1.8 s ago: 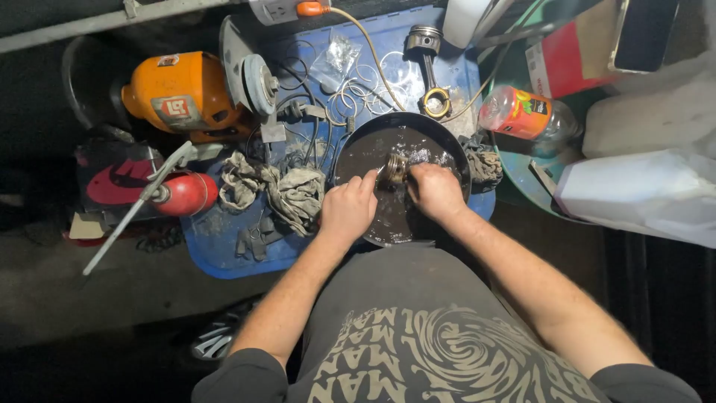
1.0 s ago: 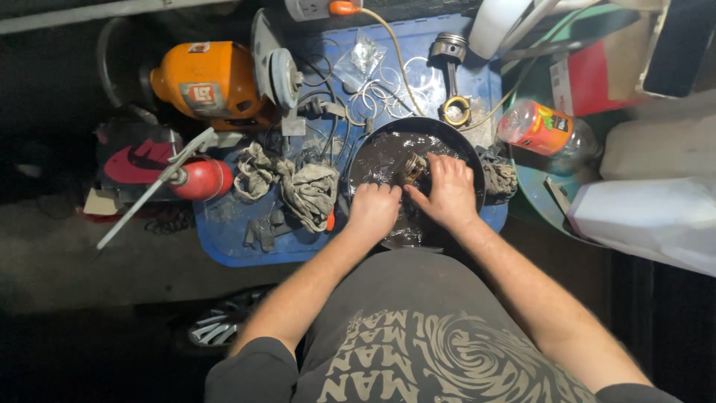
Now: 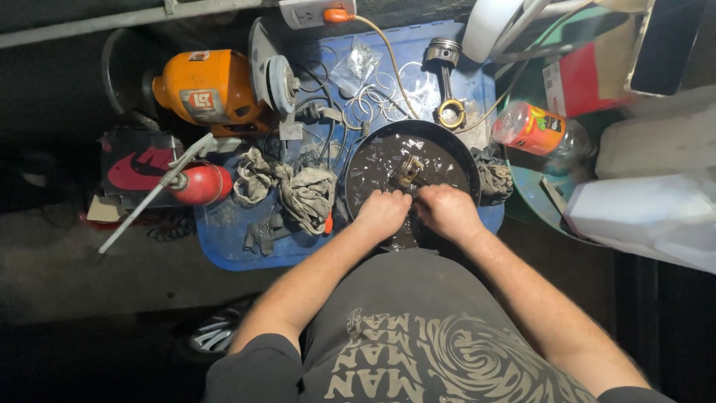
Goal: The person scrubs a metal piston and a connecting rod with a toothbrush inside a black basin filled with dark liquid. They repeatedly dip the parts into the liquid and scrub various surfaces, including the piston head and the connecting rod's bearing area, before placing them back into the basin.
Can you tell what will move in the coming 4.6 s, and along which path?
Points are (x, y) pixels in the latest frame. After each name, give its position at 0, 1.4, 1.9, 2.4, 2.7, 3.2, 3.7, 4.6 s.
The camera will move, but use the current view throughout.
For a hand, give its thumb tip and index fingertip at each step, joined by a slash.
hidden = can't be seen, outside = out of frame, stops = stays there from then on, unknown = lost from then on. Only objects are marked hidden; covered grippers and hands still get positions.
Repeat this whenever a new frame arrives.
teal and red toothbrush: hidden (416, 199) (406, 216) (397, 232) (397, 232) (397, 232) (397, 232) hidden
large crumpled grey rag: (307, 198) (307, 198) (307, 198) (307, 198) (313, 190) (288, 180) (293, 193) (293, 193)
left hand: (401, 206)/(400, 207) (404, 206)/(395, 205) (401, 210)/(398, 205) (372, 204)/(378, 189) (308, 208)/(306, 194) (317, 187)/(313, 187) (370, 135)/(356, 138) (390, 183)/(386, 180)
right hand: (420, 211)/(425, 203) (425, 203)/(423, 192) (418, 206)/(418, 192) (413, 207)/(413, 188) (407, 204)/(408, 185) (426, 190)/(429, 173) (410, 200)/(427, 177) (413, 189)/(429, 191)

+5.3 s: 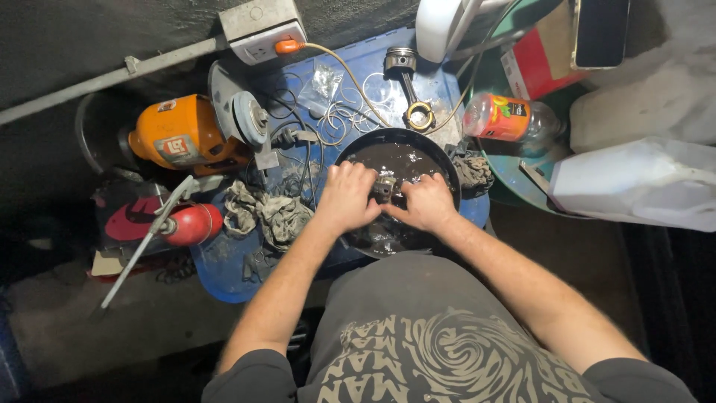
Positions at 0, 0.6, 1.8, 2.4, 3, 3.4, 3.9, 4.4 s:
dirty piston with connecting rod: (386, 188) (392, 198) stops
thin metal scraper: (351, 181) (333, 175) (355, 159) (366, 174) (369, 172) (366, 171) (364, 171) (355, 179)
left hand: (373, 202)/(373, 177) (378, 207)/(386, 178) (398, 184)/(386, 190) (392, 182)/(383, 186) (394, 174)/(381, 179) (390, 173)/(377, 177) (389, 172)/(376, 180) (380, 180)/(369, 188)
right hand: (386, 209)/(410, 199) (387, 216)/(416, 193) (384, 223)/(415, 207) stops

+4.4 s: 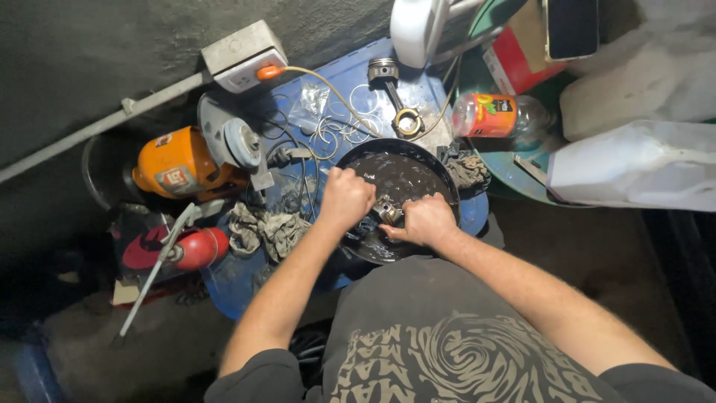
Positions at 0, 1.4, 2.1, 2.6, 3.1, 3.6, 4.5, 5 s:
thin metal scraper: (350, 190) (360, 190) (359, 193) (346, 190) (355, 189) (365, 188) hidden hidden
left hand: (374, 190)/(365, 198) (384, 191)/(375, 198) (383, 191)/(375, 198) (364, 177)/(358, 189) (361, 205)/(358, 203) (366, 188)/(357, 191) (376, 189)/(366, 194) (376, 190)/(366, 195)
right hand: (384, 232)/(412, 217) (384, 229)/(411, 217) (385, 222)/(413, 204) (378, 222)/(415, 207) (373, 215)/(410, 205) (375, 215)/(411, 204) (378, 216)/(413, 202) (381, 217)/(415, 201)

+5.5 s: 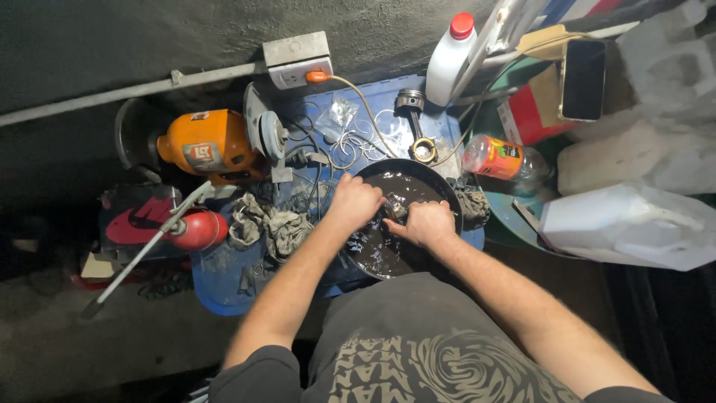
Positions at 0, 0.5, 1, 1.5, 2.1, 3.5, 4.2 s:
left hand: (385, 198)/(375, 200) (389, 194)/(379, 201) (390, 194)/(379, 200) (383, 190)/(372, 198) (398, 205)/(387, 209) (385, 199)/(373, 202) (383, 195)/(373, 194)
right hand: (385, 225)/(418, 219) (387, 235)/(416, 223) (388, 233)/(417, 222) (387, 235)/(416, 224) (389, 236)/(415, 222) (394, 236)/(404, 213) (394, 238)/(403, 213)

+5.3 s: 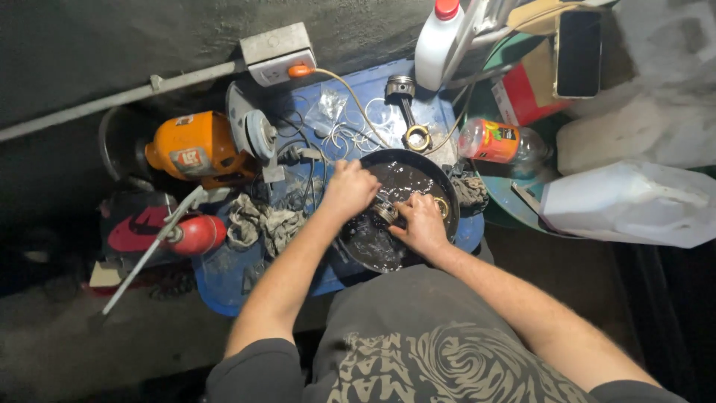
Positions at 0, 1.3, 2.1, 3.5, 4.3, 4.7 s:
thin metal scraper: (360, 187) (357, 187) (367, 194) hidden (370, 203) hidden
left hand: (376, 186)/(368, 188) (378, 195)/(371, 198) (388, 204)/(380, 206) (357, 211)/(356, 215) (379, 204)/(367, 202) (386, 199)/(374, 200)
right hand: (394, 232)/(397, 207) (393, 235)/(396, 208) (393, 236)/(397, 210) (412, 211)/(407, 206) (386, 232)/(416, 221) (386, 239)/(416, 226)

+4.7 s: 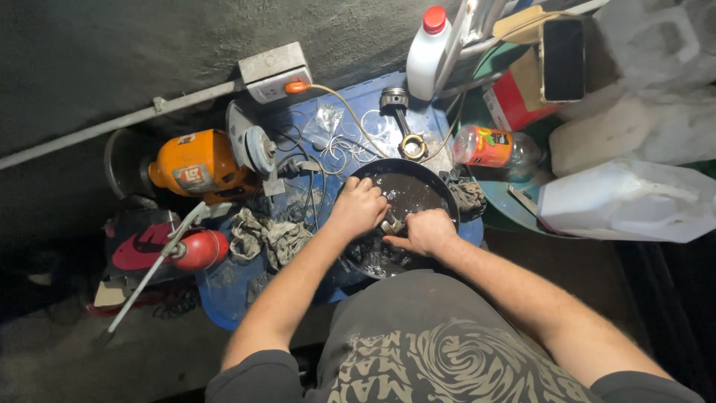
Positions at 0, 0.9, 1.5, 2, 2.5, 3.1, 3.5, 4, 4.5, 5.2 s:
left hand: (386, 205)/(375, 207) (390, 207)/(380, 207) (385, 202)/(375, 206) (365, 215)/(363, 217) (380, 229)/(380, 208) (386, 227)/(381, 200) (389, 235)/(384, 209) (386, 231)/(381, 204) (393, 233)/(385, 206) (386, 228)/(388, 206)

